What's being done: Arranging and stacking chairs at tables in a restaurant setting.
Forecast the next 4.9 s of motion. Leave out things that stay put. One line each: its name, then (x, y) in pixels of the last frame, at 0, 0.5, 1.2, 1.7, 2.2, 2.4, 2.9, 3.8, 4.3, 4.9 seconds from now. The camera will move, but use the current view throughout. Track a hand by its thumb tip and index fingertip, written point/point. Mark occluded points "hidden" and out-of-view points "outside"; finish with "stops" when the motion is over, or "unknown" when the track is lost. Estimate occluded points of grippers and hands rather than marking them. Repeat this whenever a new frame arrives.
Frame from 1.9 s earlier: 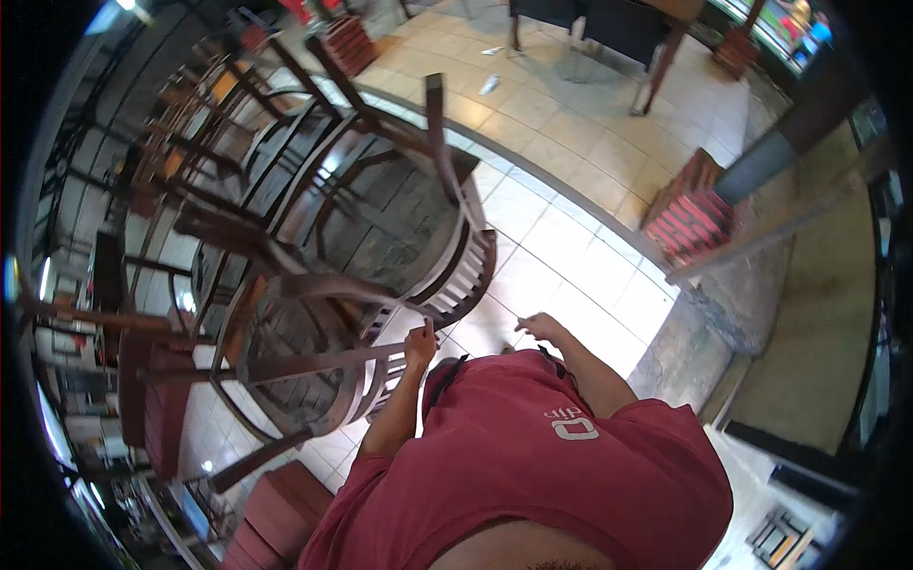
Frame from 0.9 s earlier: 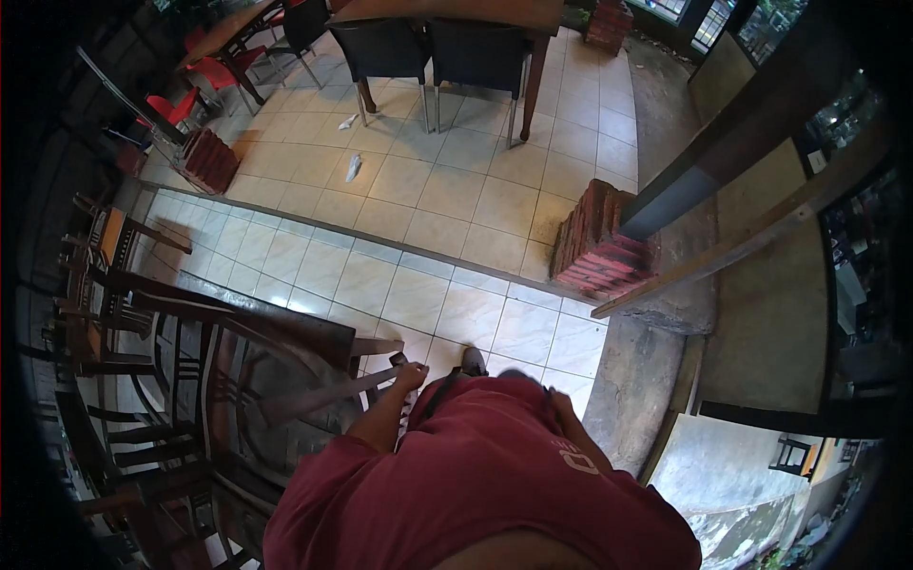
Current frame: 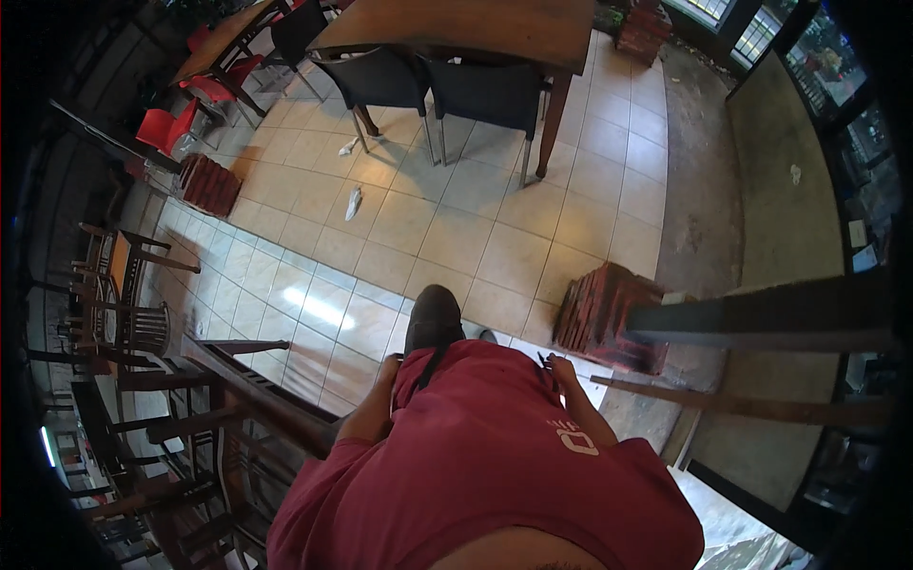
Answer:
black plastic chair with metal legs: (484, 100) (484, 100) (460, 101) (478, 120) (475, 131) (470, 127) (476, 128) (458, 143) (445, 154) (463, 173)
left hand: (398, 351)/(400, 352) (467, 146)/(457, 121) (459, 94)/(466, 92) (471, 134)/(481, 127) (413, 134)/(429, 121) (413, 125)/(427, 123) (418, 135)/(432, 131) (430, 92)/(454, 95) (502, 81)/(496, 107) (490, 104)/(490, 112)
right hand: (541, 353)/(540, 358) (539, 320)/(533, 330) (521, 177)/(518, 190) (505, 178)/(502, 195) (467, 124)/(463, 150) (468, 119)/(464, 135) (481, 144)/(488, 146) (467, 129)/(481, 127) (440, 142)/(461, 141) (453, 168)/(471, 157)

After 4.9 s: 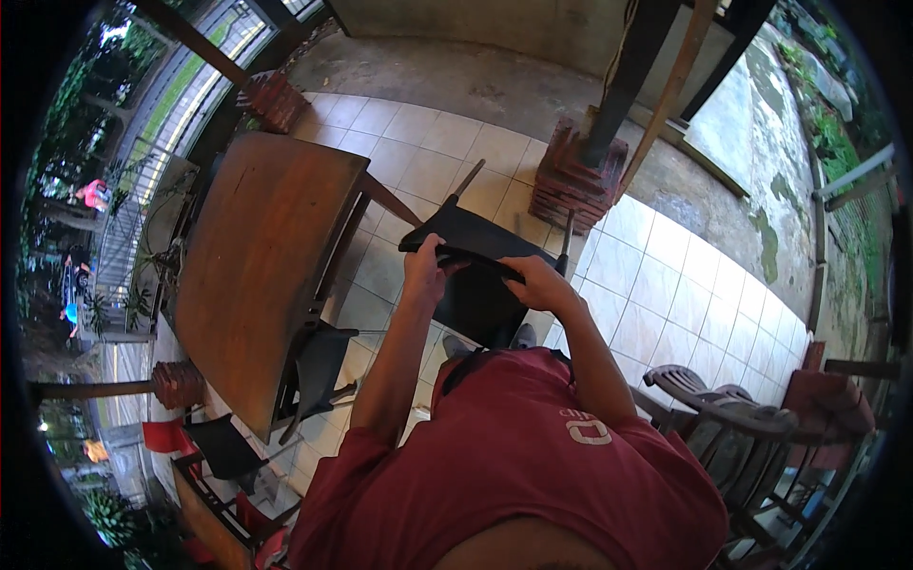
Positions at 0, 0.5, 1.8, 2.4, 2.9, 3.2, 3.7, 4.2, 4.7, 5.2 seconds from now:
black plastic chair with metal legs: (482, 278) (468, 274) (473, 158) (466, 104) (446, 62) (445, 38) (439, 14) (427, 17) (443, 9) (452, 13)
left hand: (439, 235)/(444, 238) (410, 253)/(418, 256) (422, 137)/(432, 138) (429, 73)/(437, 76) (419, 33)/(426, 36) (421, 12)/(427, 14) outside outside outside outside
right hand: (508, 280)/(496, 263) (486, 272)/(476, 259) (491, 130)/(481, 123) (485, 66)/(477, 61) (467, 30)/(463, 26) (463, 13)/(461, 10) outside outside outside (474, 0)/outside

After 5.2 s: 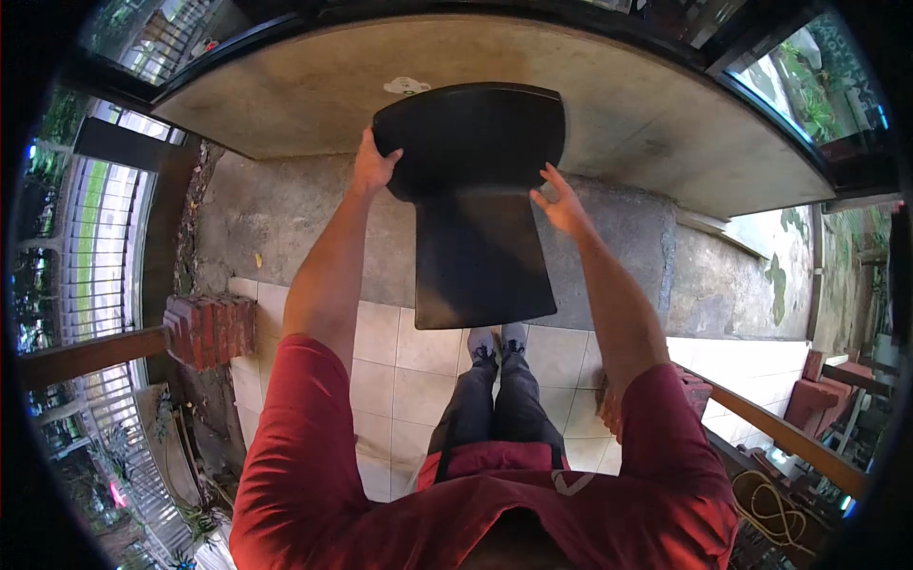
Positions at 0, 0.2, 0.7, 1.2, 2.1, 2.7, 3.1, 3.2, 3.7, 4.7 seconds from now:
left hand: (406, 148)/(383, 124) (390, 143)/(368, 121) (442, 310)/(417, 302) (437, 306)/(420, 294) (481, 376)/(474, 375) (496, 438)/(491, 439) (530, 487)/(523, 484) (528, 491)/(525, 489) (558, 519)/(560, 512) outside/(551, 569)
right hand: (537, 192)/(551, 168) (530, 236)/(544, 220) (541, 295)/(561, 285) (539, 305)/(554, 300) (555, 394)/(561, 394) (586, 379)/(587, 376) (612, 397)/(609, 398) (613, 403)/(611, 402) (611, 465)/(612, 456) (610, 525)/(614, 519)

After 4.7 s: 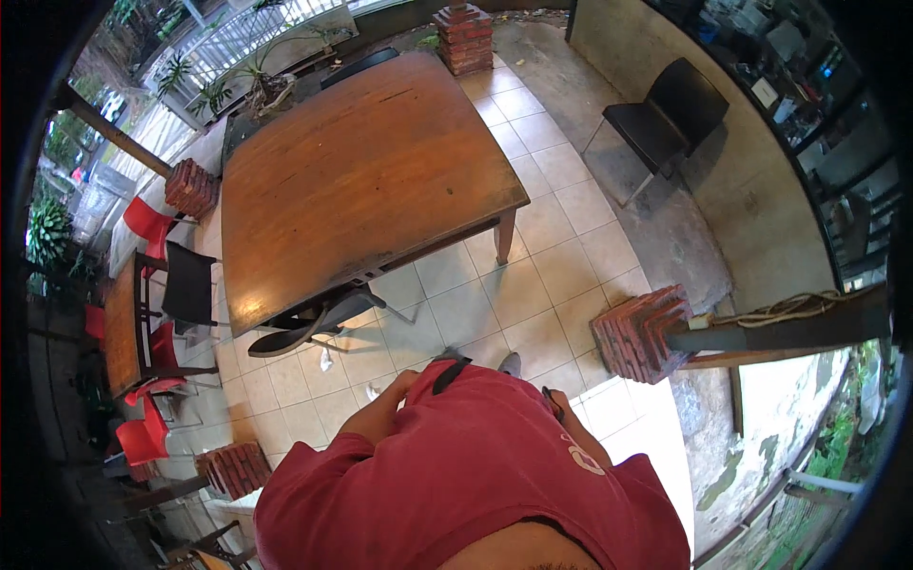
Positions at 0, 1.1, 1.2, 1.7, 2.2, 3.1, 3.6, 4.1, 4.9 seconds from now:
black plastic chair with metal legs: (311, 322) (311, 322) (311, 322) (309, 326) (313, 352) (333, 354) (365, 375) (374, 381) (340, 422)
left hand: (427, 374)/(420, 381) (323, 374)/(323, 362) (309, 363)/(302, 346) (306, 350)/(312, 340) (328, 397)/(335, 380) (292, 405)/(304, 394) (297, 399)/(306, 386) (307, 411)/(315, 397) (317, 400)/(323, 374)
right hand: (535, 384)/(535, 393) (393, 428)/(400, 428) (384, 433)/(390, 432) (342, 447)/(350, 445) (298, 404)/(311, 400) (344, 400)/(352, 404) (389, 435)/(399, 441) (399, 438)/(412, 438) (367, 451)/(376, 446)

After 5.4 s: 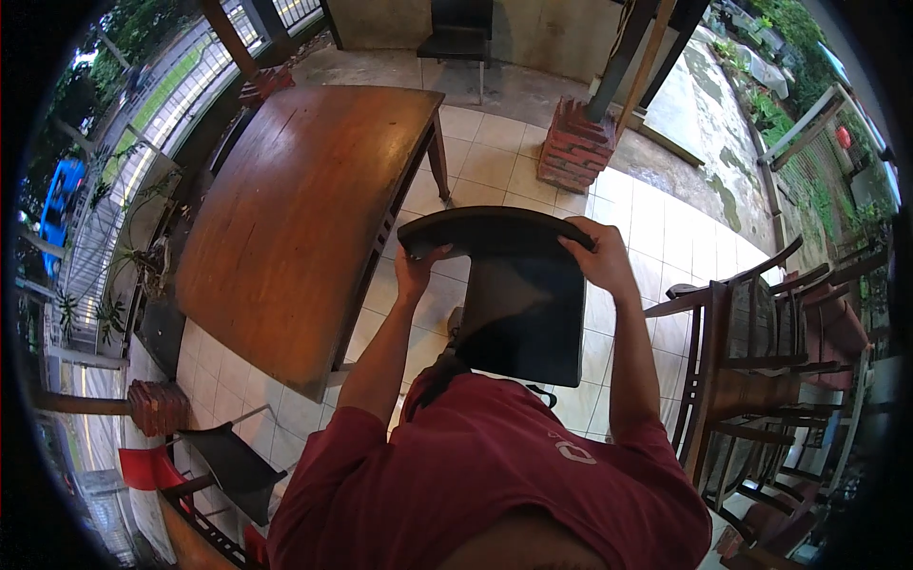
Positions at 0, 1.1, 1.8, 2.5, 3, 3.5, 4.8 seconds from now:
black plastic chair with metal legs: (514, 285) (538, 107) (550, 54) (504, 28) outside outside outside
left hand: (449, 246)/(432, 226) (505, 91)/(491, 94) (508, 42)/(493, 52) (483, 0)/(466, 8) outside outside outside
right hand: (566, 241)/(565, 227) (623, 109)/(629, 105) (603, 48)/(605, 44) (576, 29)/(583, 29) outside outside outside

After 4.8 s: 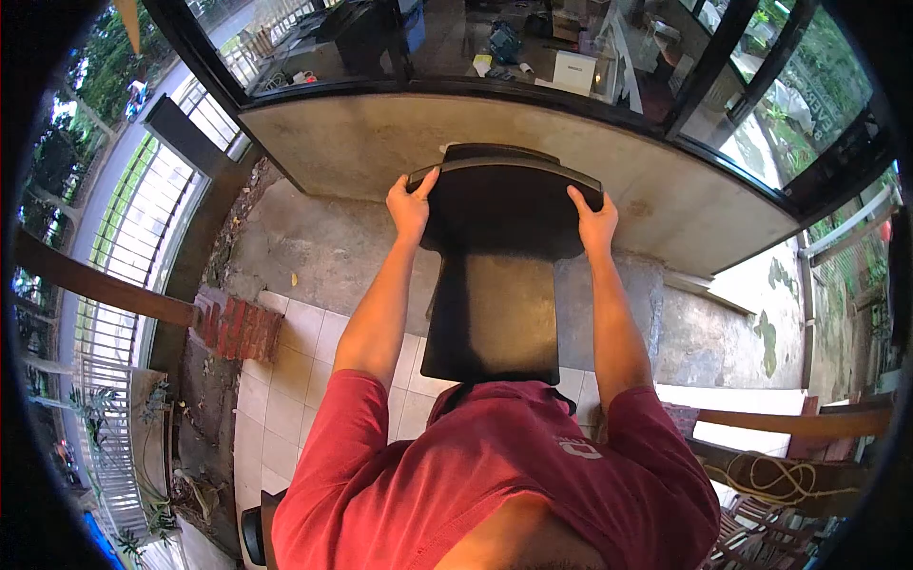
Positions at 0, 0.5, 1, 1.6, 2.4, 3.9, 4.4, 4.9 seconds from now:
black plastic chair with metal legs: (496, 259) (487, 238) (491, 233) (514, 229) (495, 234) (494, 233) (485, 238) (485, 238)
left hand: (436, 169)/(423, 181) (445, 173)/(415, 173) (454, 258)/(429, 260) (468, 293)/(444, 276) (450, 296)/(439, 296) (439, 322)/(419, 310) (457, 384)/(453, 391) (431, 422)/(438, 430)
right hand: (574, 189)/(583, 189) (550, 166)/(558, 169) (550, 174)/(561, 178) (558, 230)/(570, 233) (536, 296)/(543, 299) (530, 313)/(544, 325) (526, 362)/(532, 368) (550, 417)/(554, 414)

